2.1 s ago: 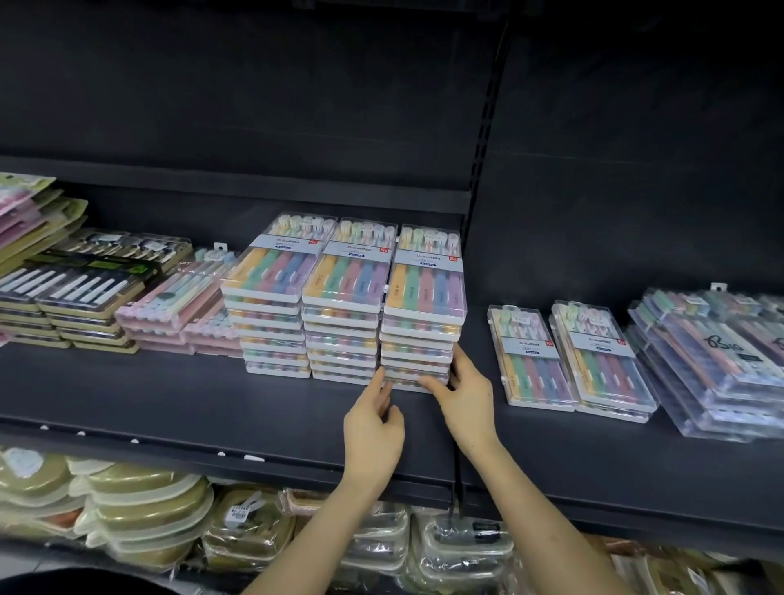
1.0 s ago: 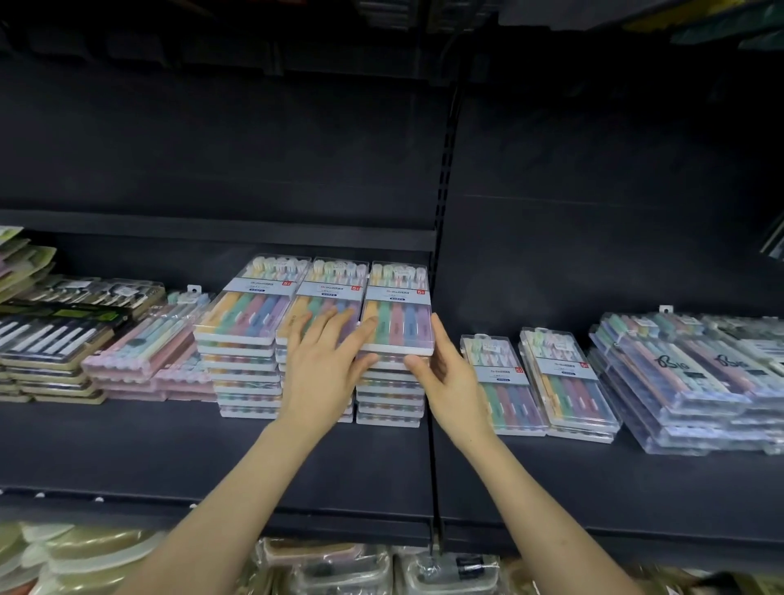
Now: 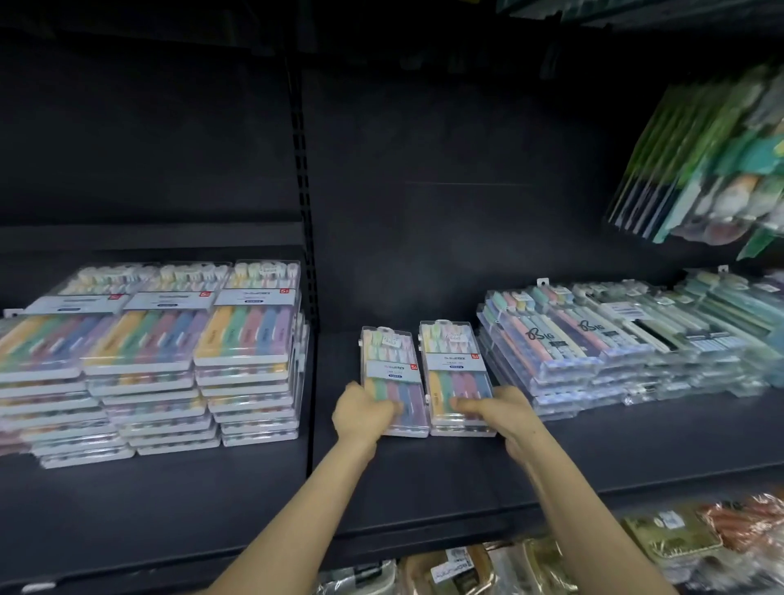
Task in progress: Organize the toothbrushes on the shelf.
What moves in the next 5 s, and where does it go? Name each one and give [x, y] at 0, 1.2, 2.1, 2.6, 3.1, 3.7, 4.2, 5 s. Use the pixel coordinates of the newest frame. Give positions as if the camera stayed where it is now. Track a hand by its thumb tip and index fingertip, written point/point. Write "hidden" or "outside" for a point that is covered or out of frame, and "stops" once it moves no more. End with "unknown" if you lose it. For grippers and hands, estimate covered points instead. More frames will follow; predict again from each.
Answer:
rainbow toothbrush multipack: [393, 379] [111, 299] [162, 305] [158, 299] [135, 304] stops
rainbow toothbrush multipack: [454, 371] [267, 271] [155, 285] [202, 285] [260, 301] [258, 296] [257, 294] [245, 299]
rainbow toothbrush multipack: [456, 386] [247, 299] [119, 320] [112, 329] [137, 317] [141, 306] [134, 303] [171, 302]
left hand: [398, 408]/[378, 400] [5, 326]/[19, 325] [16, 311]/[26, 311] [7, 298]/[24, 271] [136, 373]/[149, 342] [140, 354]/[156, 324] [135, 346]/[150, 334] [505, 340]/[485, 330]
right hand: [450, 406]/[457, 405] [267, 300]/[268, 288] [148, 282]/[185, 322] [240, 280]/[232, 288] [285, 298]/[289, 316] [275, 296]/[281, 323] [267, 290]/[279, 319] [582, 349]/[590, 351]

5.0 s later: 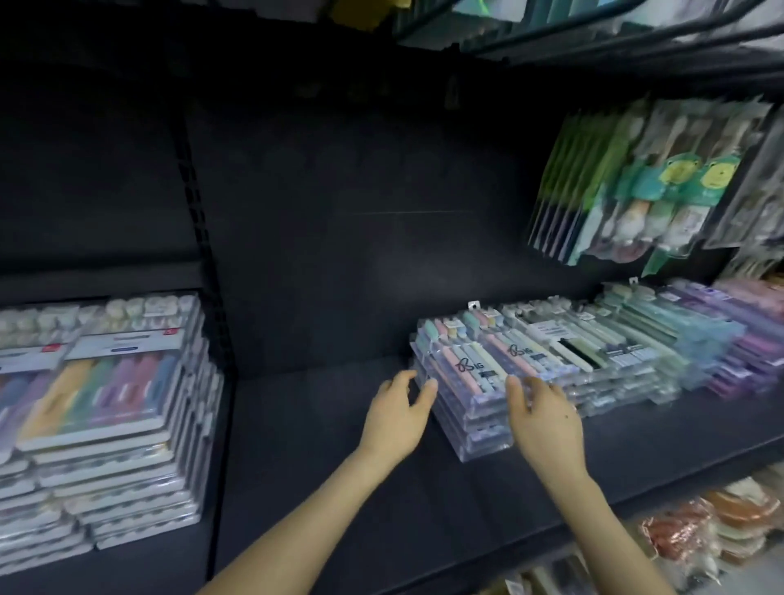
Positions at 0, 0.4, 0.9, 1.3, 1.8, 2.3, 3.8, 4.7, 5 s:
stack of lavender BIG toothbrush four-packs: [463, 385] [463, 383] [450, 386] [420, 422] [398, 434] [372, 433] [271, 403] [267, 403] [266, 407]
left hand: [434, 377]/[416, 365] [469, 361]/[436, 348] [458, 387]/[449, 375] [435, 403]/[436, 407] [417, 459]/[368, 375] [396, 483]/[329, 402] [228, 399]/[262, 408] [240, 409]/[228, 380] [254, 413]/[226, 385]
right hand: [511, 379]/[520, 378] [507, 376]/[502, 374] [471, 377]/[457, 388] [452, 455]/[426, 437] [418, 432]/[411, 368] [381, 464]/[383, 397] [280, 387]/[269, 399] [276, 405]/[275, 380] [295, 391]/[315, 368]

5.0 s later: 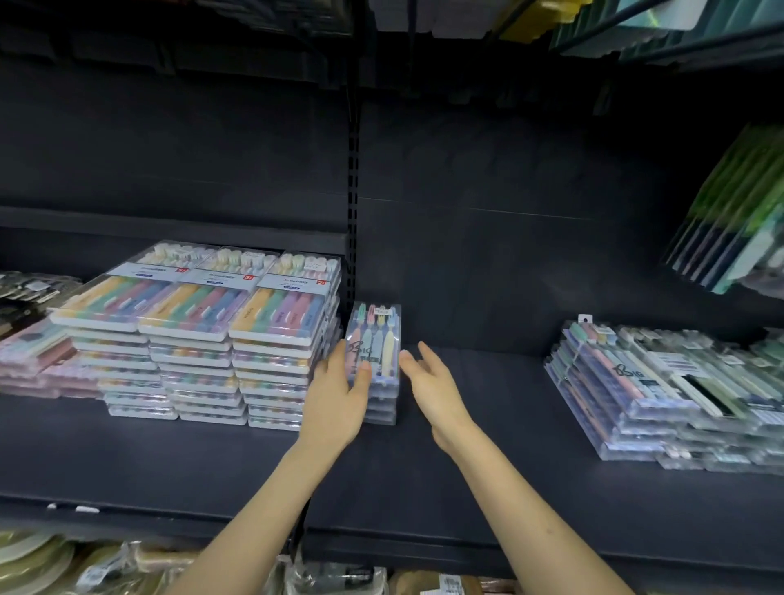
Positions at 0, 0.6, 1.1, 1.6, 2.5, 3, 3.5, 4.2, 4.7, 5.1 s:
stack of lavender BIG toothbrush four-packs: [616, 389] [616, 389] [616, 389] [603, 389] [563, 405] [526, 405] [522, 397] [464, 391] [428, 368] [430, 368]
left hand: [366, 359]/[349, 333] [569, 381]/[549, 373] [610, 373]/[587, 373] [604, 366]/[592, 377] [588, 415]/[552, 407] [539, 468]/[495, 366] [542, 427]/[514, 382] [417, 375]/[410, 356] [377, 408]/[384, 347] [375, 404]/[386, 346]
right hand: [400, 351]/[418, 340] [683, 444]/[710, 435] [638, 449]/[649, 420] [659, 405]/[622, 403] [581, 418]/[566, 405] [529, 440]/[545, 371] [522, 399]/[515, 374] [475, 382]/[468, 383] [435, 356]/[429, 358] [438, 349]/[432, 352]

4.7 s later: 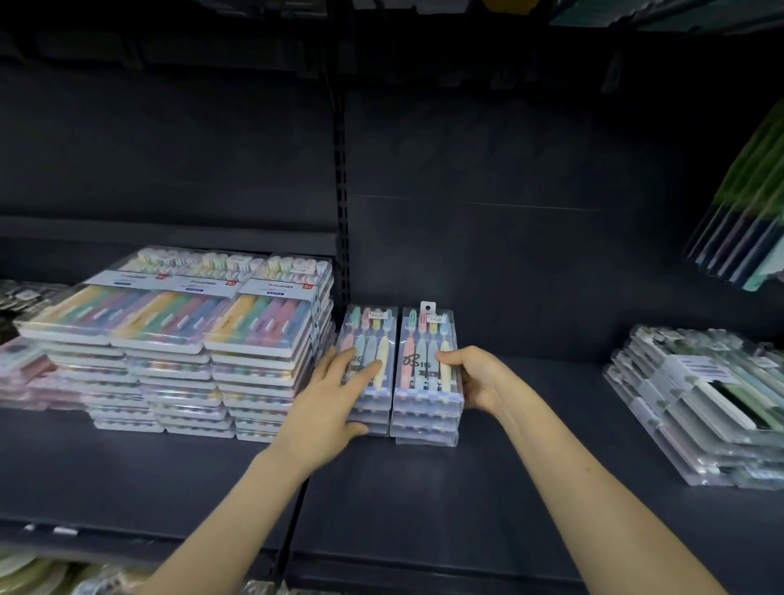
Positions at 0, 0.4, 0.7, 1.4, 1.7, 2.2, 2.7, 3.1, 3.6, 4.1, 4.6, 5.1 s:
stack of white, black and green soft toothbrush packs: [698, 402] [698, 402] [698, 402] [698, 402] [690, 402] [701, 403] [677, 403] [671, 402] [670, 399] [656, 412] [651, 413] [650, 433]
left hand: [370, 419]/[377, 354] [369, 415]/[380, 353] [368, 414]/[378, 349] [641, 384]/[622, 359] [696, 375]/[656, 382] [710, 382]/[667, 391] [691, 382]/[651, 379] [677, 379]/[658, 376] [666, 373]/[690, 399] [692, 418]/[685, 421] [684, 460]/[600, 368] [709, 495]/[624, 410]
right hand: [434, 362]/[427, 363] [435, 355]/[430, 358] [428, 379]/[427, 357] [729, 399]/[751, 395] [731, 398]/[751, 414] [754, 414]/[775, 427] [766, 478]/[759, 446] [732, 499]/[725, 453] [704, 383]/[661, 393] [677, 427]/[643, 407] [698, 411]/[646, 366] [683, 458]/[649, 402]

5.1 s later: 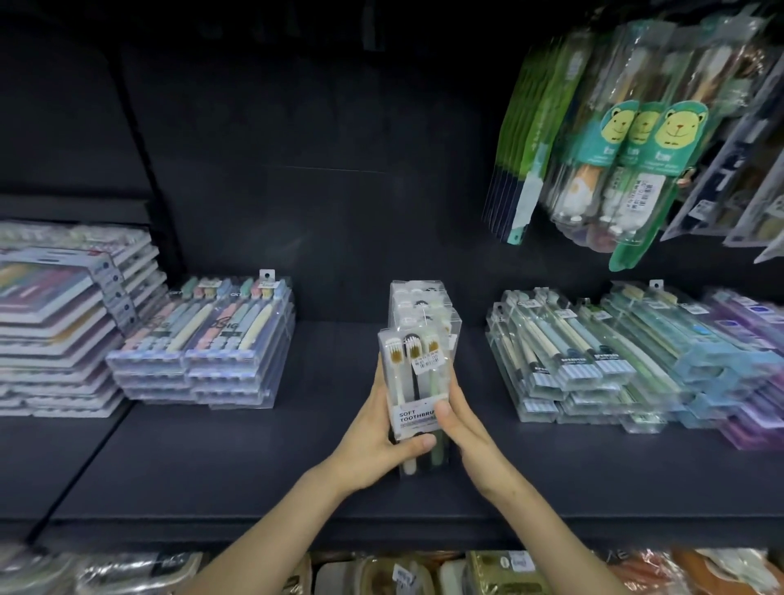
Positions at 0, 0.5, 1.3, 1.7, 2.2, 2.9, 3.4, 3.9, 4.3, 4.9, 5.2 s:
stack of white, black and green soft toothbrush packs: [418, 378] [423, 384] [425, 375] [398, 383] [369, 360] [303, 342] stops
left hand: [445, 427]/[413, 361] [442, 417]/[395, 348] [433, 381]/[410, 334] [414, 347]/[407, 378] [373, 322]/[370, 344] [251, 339]/[259, 319] [262, 328]/[267, 310] [475, 355]/[470, 334] [548, 333]/[514, 352] [548, 351]/[527, 355] [526, 345]/[517, 342]
right hand: [424, 397]/[432, 352] [437, 406]/[432, 366] [438, 360]/[415, 347] [413, 351]/[402, 373] [384, 334]/[377, 359] [316, 317]/[316, 340] [329, 310]/[346, 331] [588, 363]/[609, 349] [616, 375]/[626, 361] [586, 387]/[578, 359] [562, 407]/[566, 365]

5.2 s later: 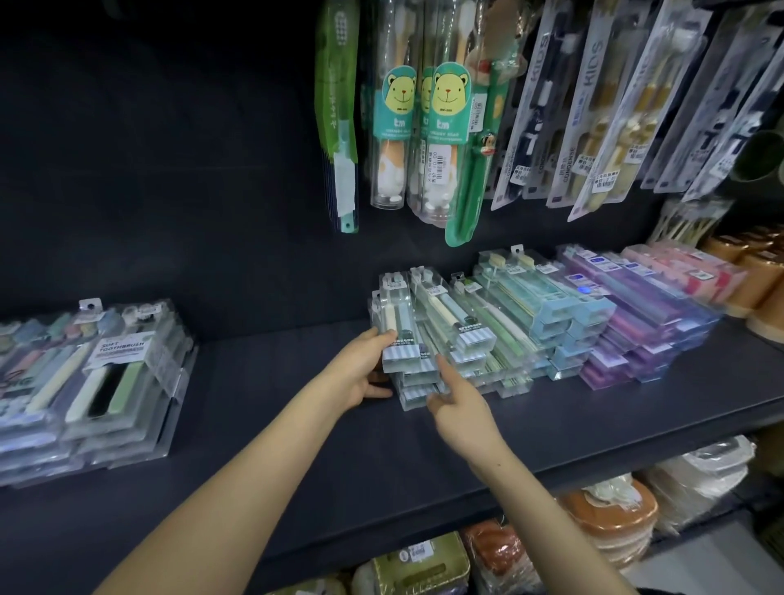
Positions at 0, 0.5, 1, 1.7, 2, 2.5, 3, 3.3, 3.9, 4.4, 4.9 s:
stack of slim blue-striped toothbrush twin packs: [402, 339] [390, 335] [380, 342] [331, 360] [313, 378] [293, 386] [299, 387] [301, 369] [291, 379] [291, 376] [253, 372]
left hand: [394, 333]/[392, 330] [378, 335]/[379, 330] [374, 333]/[388, 351] [351, 371]/[329, 337] [327, 417]/[283, 335] [318, 439]/[262, 353] [315, 446]/[275, 367] [311, 393]/[307, 357] [292, 352]/[297, 375] [264, 341]/[276, 328] [226, 335]/[238, 326]
right hand: [431, 390]/[434, 346] [432, 395]/[434, 362] [394, 333]/[383, 345] [338, 369]/[327, 355] [311, 385]/[300, 353] [275, 412]/[293, 367] [288, 421]/[298, 368] [298, 359]/[280, 357] [286, 344]/[282, 368] [293, 356]/[271, 350] [257, 354]/[233, 348]

